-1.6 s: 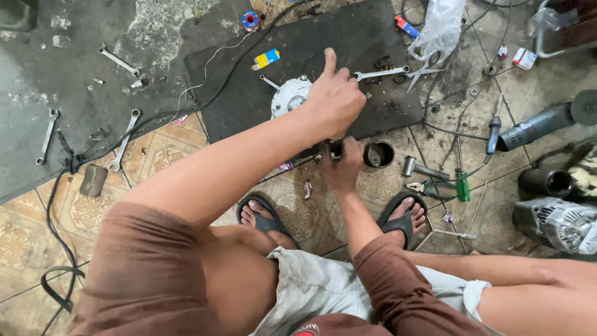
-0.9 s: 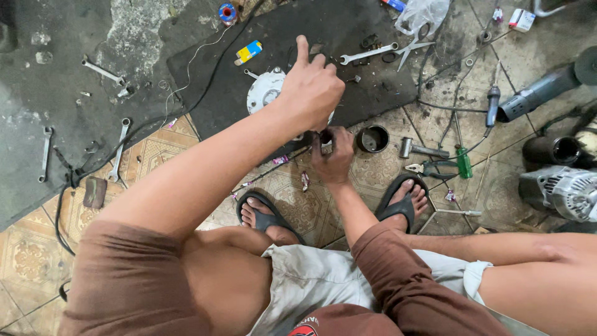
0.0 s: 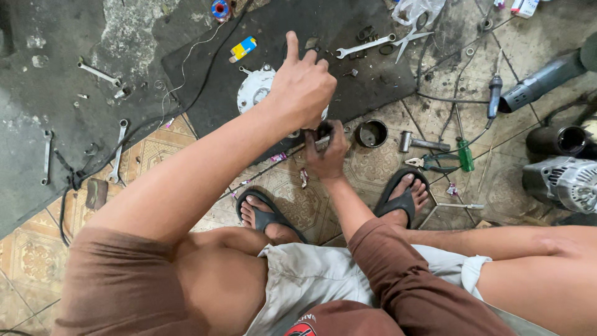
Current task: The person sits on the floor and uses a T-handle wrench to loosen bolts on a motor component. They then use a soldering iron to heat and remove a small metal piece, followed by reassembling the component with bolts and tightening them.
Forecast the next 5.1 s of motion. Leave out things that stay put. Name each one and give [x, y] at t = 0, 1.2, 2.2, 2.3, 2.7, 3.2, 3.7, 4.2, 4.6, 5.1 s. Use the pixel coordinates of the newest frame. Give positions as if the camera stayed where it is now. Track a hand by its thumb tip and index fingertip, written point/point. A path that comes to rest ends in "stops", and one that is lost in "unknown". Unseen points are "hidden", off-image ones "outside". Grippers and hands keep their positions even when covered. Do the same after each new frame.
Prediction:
left hand: [305, 108]/[311, 93] [304, 109]/[309, 92] [297, 117]/[306, 95] [299, 117]/[307, 95] [305, 108]/[310, 93] stops
right hand: [308, 130]/[320, 127] [307, 129]/[318, 124] [437, 101]/[450, 78] [515, 103]/[534, 78] outside [452, 148]/[444, 139] [325, 135]/[314, 127] [356, 120]/[362, 114] outside unknown

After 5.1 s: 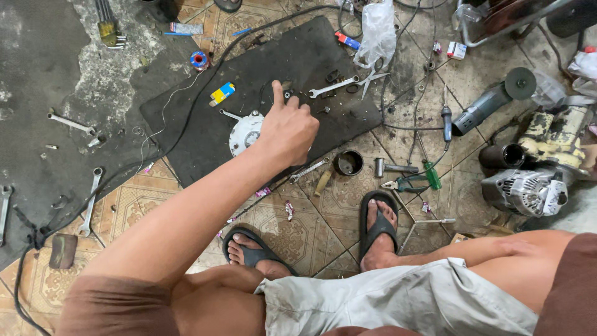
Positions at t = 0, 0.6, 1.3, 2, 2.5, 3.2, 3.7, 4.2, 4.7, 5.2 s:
dark metal solenoid cylinder: hidden hidden hidden hidden [311, 111] [300, 103] [302, 103] [318, 111] [310, 120] [308, 123]
left hand: [293, 149]/[296, 134] [294, 152]/[298, 135] [295, 144]/[298, 133] [297, 139]/[300, 131] [297, 142]/[299, 132] [301, 138]/[301, 130] [301, 139]/[302, 130] [305, 145]/[305, 135] [304, 148]/[304, 135] [302, 153]/[303, 136]

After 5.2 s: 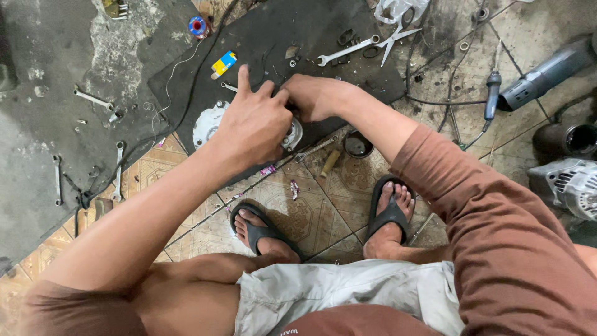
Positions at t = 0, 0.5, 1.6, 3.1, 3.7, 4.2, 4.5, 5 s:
right hand: [301, 115]/[292, 110] [297, 112]/[284, 104] [294, 113]/[281, 105] [296, 116]/[282, 107] [293, 115]/[280, 107] [287, 117]/[279, 107] [289, 116]/[278, 106] [288, 117]/[283, 105]

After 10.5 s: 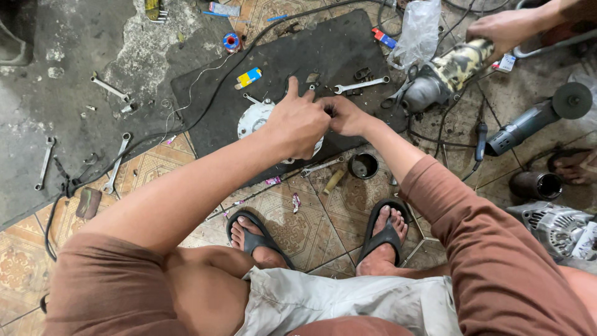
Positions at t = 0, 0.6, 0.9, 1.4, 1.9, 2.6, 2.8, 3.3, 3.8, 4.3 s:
Y-shaped socket wrench: [424, 239] [424, 239] [424, 239] [424, 239] [424, 239] [415, 240] [424, 227] [399, 136] [345, 146] [325, 175]
left hand: [299, 143]/[305, 131] [300, 145]/[308, 129] [301, 146]/[310, 127] [299, 151]/[308, 131] [297, 154]/[304, 134] [246, 127]/[236, 83] [221, 136]/[211, 96] [208, 137]/[201, 125] [190, 145]/[183, 136] [213, 177]/[207, 173]
right hand: [318, 124]/[306, 116] [325, 125]/[313, 114] [321, 125]/[313, 120] [324, 127]/[314, 117] [451, 161]/[440, 143] [478, 224]/[478, 218] [487, 212]/[486, 205] [415, 137]/[415, 122] [316, 169]/[317, 158] [330, 175]/[313, 155]

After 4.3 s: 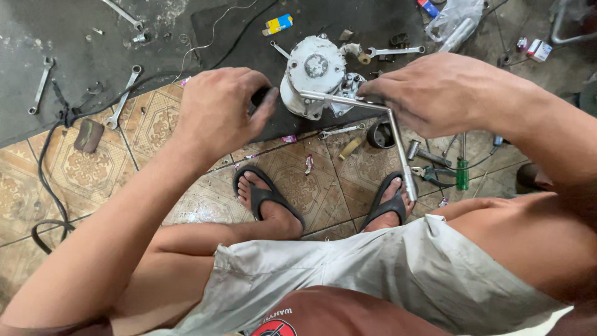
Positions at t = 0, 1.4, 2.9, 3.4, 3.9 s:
Y-shaped socket wrench: [389, 110] [363, 103] [373, 123] [364, 118] [366, 112]
left hand: [273, 95]/[264, 91] [344, 126]/[341, 105] [375, 122]/[370, 110] [367, 118]/[367, 105] [368, 121]/[366, 108]
right hand: [391, 112]/[373, 91] [374, 115]/[367, 111] [382, 144]/[363, 137] [387, 119]/[369, 110] [399, 102]/[392, 95]

